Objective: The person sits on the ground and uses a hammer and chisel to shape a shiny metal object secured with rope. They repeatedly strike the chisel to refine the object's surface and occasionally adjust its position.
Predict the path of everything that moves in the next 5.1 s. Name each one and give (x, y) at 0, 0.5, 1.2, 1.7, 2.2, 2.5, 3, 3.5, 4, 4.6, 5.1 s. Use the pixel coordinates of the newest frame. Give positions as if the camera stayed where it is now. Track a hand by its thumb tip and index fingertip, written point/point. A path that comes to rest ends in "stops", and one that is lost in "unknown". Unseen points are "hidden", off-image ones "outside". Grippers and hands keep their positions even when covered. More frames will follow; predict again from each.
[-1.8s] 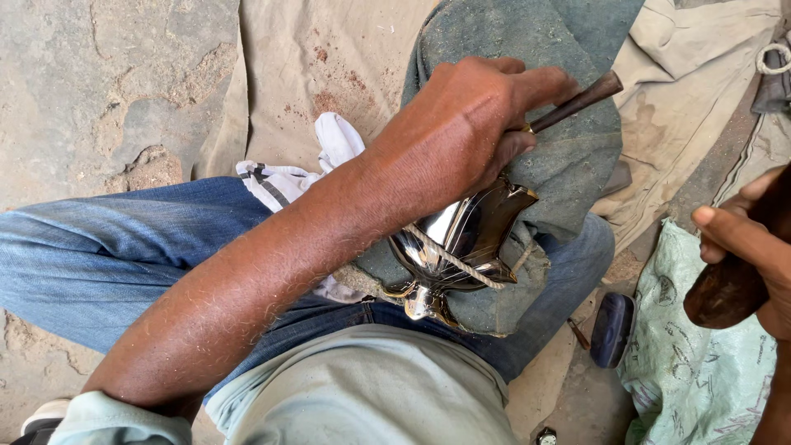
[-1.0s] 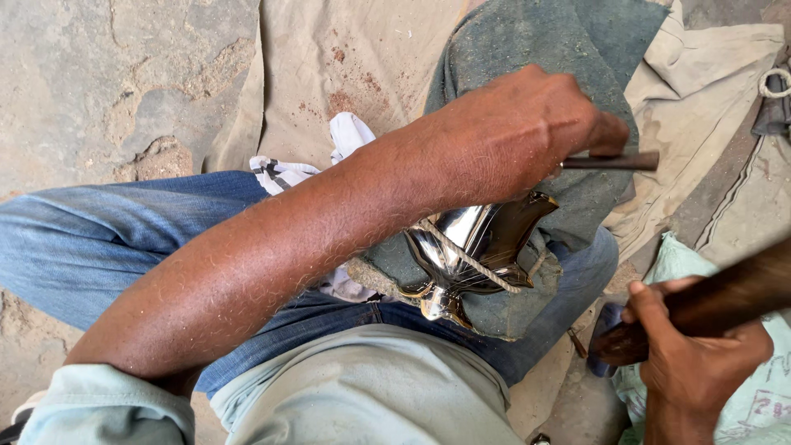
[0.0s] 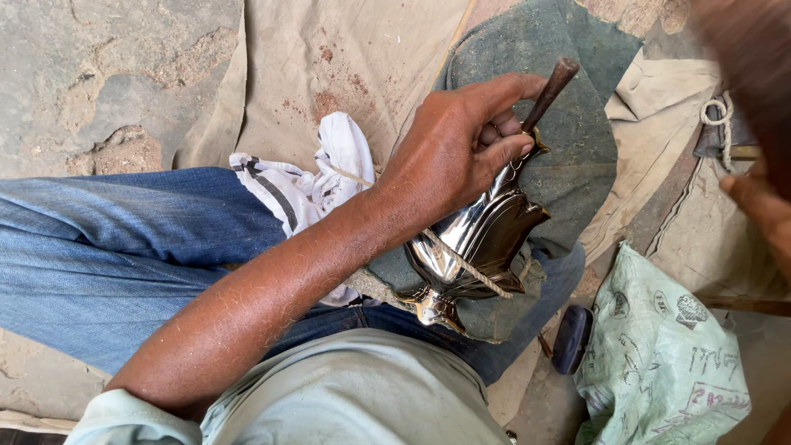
dark metal chisel: (548, 96) (521, 87) (497, 76) (507, 83) (565, 110) (572, 131) (576, 175) (511, 72) (506, 71) (496, 76) (388, 77)
wooden mallet stick: (756, 80) (759, 16) (628, 44) (663, 110) (697, 174) (700, 189) (713, 323) (668, 319) hidden hidden (708, 223)
left hand: (527, 144)/(546, 85) (528, 135)/(525, 79) (513, 120)/(491, 81) (507, 130)/(503, 76) (530, 146)/(565, 80) (533, 158)/(582, 102) (536, 181)/(585, 159) (507, 118)/(507, 66) (507, 121)/(500, 70) (499, 125)/(487, 83) (410, 116)/(398, 87)
right hand: (695, 159)/(716, 131) (702, 91)/(724, 65) (682, 86)/(704, 67) (670, 111)/(693, 97) (661, 242)/(681, 232) (631, 271)/(656, 249) (613, 299)/(633, 302) (562, 280)/(593, 252) (696, 100)/(722, 73) (705, 82)/(727, 48) (617, 247)/(669, 198)

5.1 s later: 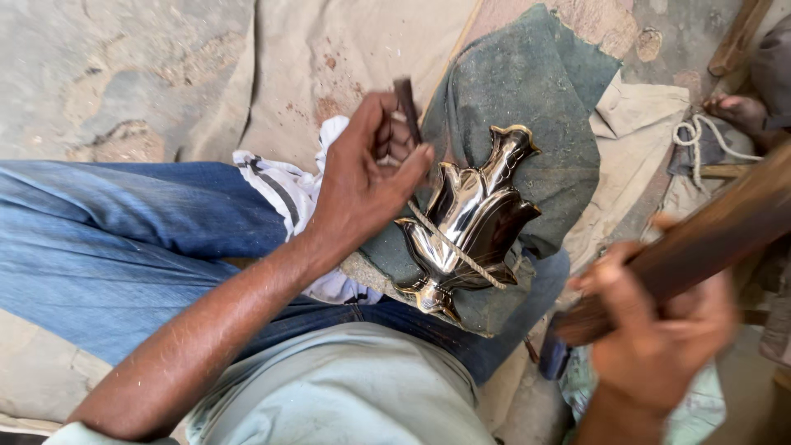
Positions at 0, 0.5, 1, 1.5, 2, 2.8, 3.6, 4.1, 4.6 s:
dark metal chisel: (409, 114) (405, 203) (434, 177) (470, 145) (585, 188) (560, 217) (555, 223) (556, 192) (558, 156)
wooden mallet stick: (692, 247) (558, 220) (559, 225) (616, 247) (588, 309) (558, 311) (560, 323) hidden hidden
shiny lotus-shaped metal ornament: (470, 222) (466, 216) (476, 232) (481, 240) stops
left hand: (428, 147)/(418, 122) (428, 246)/(452, 149) (456, 260)/(460, 176) (444, 158)/(472, 134) (581, 178)/(620, 179) (568, 186)/(550, 182) (569, 198)/(560, 188) (569, 195)/(584, 197) (554, 161)/(606, 141)
right hand: (614, 267)/(658, 225) (488, 268)/(511, 243) (511, 244)/(549, 221) (532, 276)/(563, 263) (521, 322)/(552, 297) (485, 319)/(512, 307) (491, 319)/(515, 316) unknown

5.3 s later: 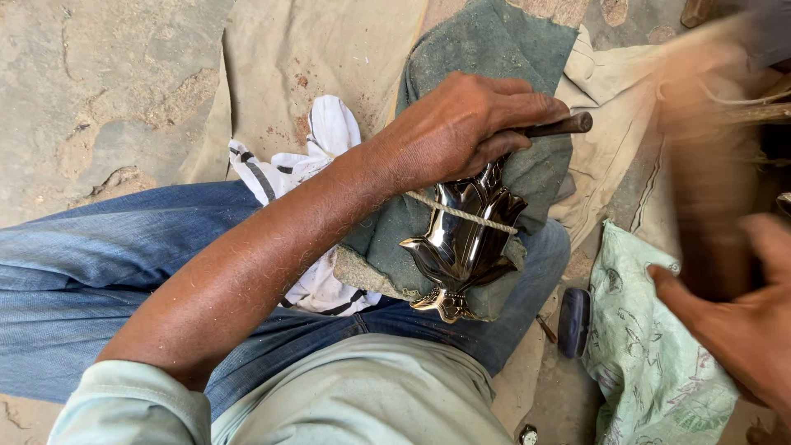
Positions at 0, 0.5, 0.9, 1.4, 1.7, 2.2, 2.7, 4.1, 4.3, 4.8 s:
dark metal chisel: (550, 126) (535, 112) (509, 105) (510, 79) (572, 150) (581, 159) (571, 178) (564, 153) (565, 152) (559, 131)
wooden mallet stick: (704, 185) (757, 143) (712, 83) (719, 242) (660, 271) (640, 228) (629, 263) (714, 246) (706, 197) (708, 145)
left hand: (525, 148)/(562, 104) (520, 142)/(534, 93) (512, 142)/(512, 88) (516, 117)/(524, 74) (553, 149)/(591, 126) (559, 141)/(580, 136) (567, 151)/(579, 159) (535, 175)/(571, 138) (534, 158)/(575, 125) (535, 155)/(566, 105)
right hand: (669, 268)/(690, 275) (671, 192)/(684, 201) (671, 146)/(694, 142) (667, 222)/(695, 199) (610, 270)/(650, 245) (592, 267)/(623, 249) (553, 281)/(577, 275) (658, 288)/(730, 266) (686, 292)/(753, 269) (719, 262)/(770, 235)

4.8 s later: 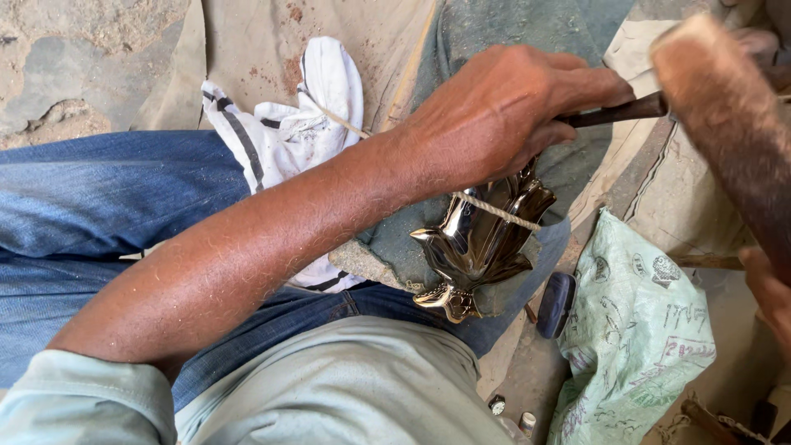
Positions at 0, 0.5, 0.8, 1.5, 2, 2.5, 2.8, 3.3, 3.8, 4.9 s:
dark metal chisel: (611, 114) (568, 78) (546, 71) (616, 129) (628, 144) (628, 156) (608, 176) (597, 195) (612, 122) (586, 87)
wooden mallet stick: (735, 136) (712, 59) (709, 138) (704, 304) (698, 285) (673, 240) (674, 278) (667, 289) (691, 324) hidden
left hand: (574, 139)/(629, 83) (556, 120)/(568, 48) (544, 121)/(546, 52) (583, 145)/(642, 94) (593, 129)/(652, 114) (609, 128)/(643, 123) (584, 144)/(642, 148) (596, 164)/(636, 178) (573, 150)/(627, 100) (554, 132)/(588, 64)
right hand: (720, 260)/(777, 238) (662, 96)/(705, 47) (679, 86)/(717, 41) (697, 253)/(734, 233) (648, 264)/(686, 244) (607, 270)/(635, 259) (593, 281)/(622, 278) (596, 291)/(627, 295) (652, 299)/(712, 266) (674, 90)/(693, 91)

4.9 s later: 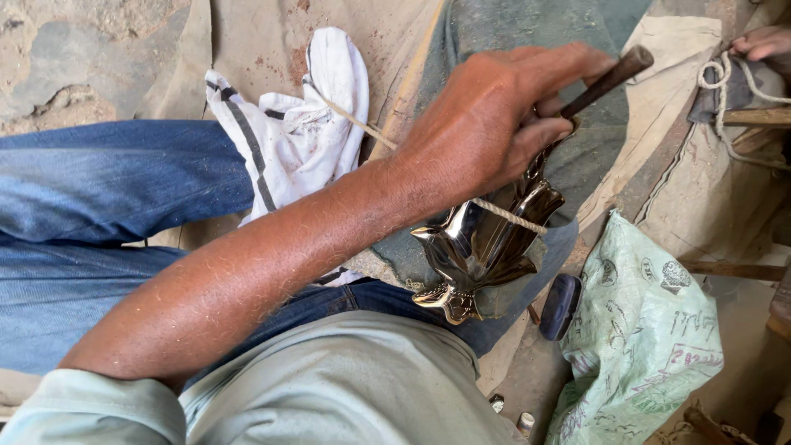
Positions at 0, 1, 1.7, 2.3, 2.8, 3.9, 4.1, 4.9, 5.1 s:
dark metal chisel: (603, 84) (605, 91) (631, 135) (620, 180) (625, 152) (569, 79) (598, 90) (619, 137) (620, 172)
wooden mallet stick: hidden hidden (710, 213) (709, 317) (695, 346) hidden hidden (740, 211) (688, 326)
left hand: (566, 131)/(606, 59) (578, 133)/(618, 62) (597, 128)/(651, 103) (587, 166)/(644, 153) (579, 171)/(644, 128) (553, 130)/(574, 62) (568, 135)/(600, 68) (585, 148)/(643, 106) (578, 168)/(639, 143)
right hand: (697, 88)/(718, 89) (696, 87)/(727, 85) (656, 268)/(678, 270) (627, 295)/(650, 304) (670, 313)/(721, 310) (654, 96)/(683, 85) (688, 143)/(715, 130) (648, 251)/(680, 227) (660, 289)/(695, 281)

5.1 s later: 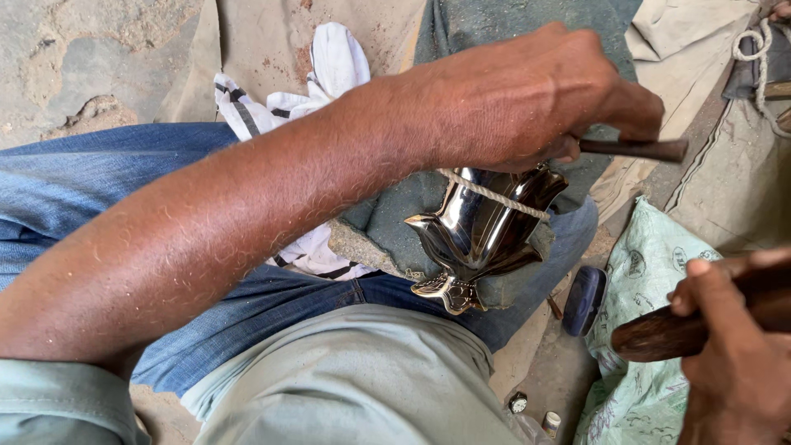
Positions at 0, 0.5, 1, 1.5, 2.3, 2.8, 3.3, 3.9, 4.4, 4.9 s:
dark metal chisel: (628, 148) (610, 190) (566, 22) (584, 44) (596, 48) (628, 103) (615, 123) (590, 43) (572, 63) (562, 38)
wooden mallet stick: (717, 315) (719, 339) (661, 260) outside outside outside (751, 229) outside (769, 74) outside
left hand: (582, 147)/(647, 114) (584, 168)/(634, 170) (557, 79)/(566, 14) (565, 88)/(580, 1) (575, 95)/(600, 14) (582, 114)/(653, 63) (588, 117)/(644, 105) (559, 92)/(595, 13) (557, 99)/(564, 48) (554, 86)/(560, 6)
right hand: (685, 275)/(725, 266) (610, 286)/(631, 298) (616, 275)/(638, 246) (766, 197)/outside (754, 52)/(765, 20) outside (755, 239)/(767, 245) outside (741, 32)/outside (720, 33)/outside

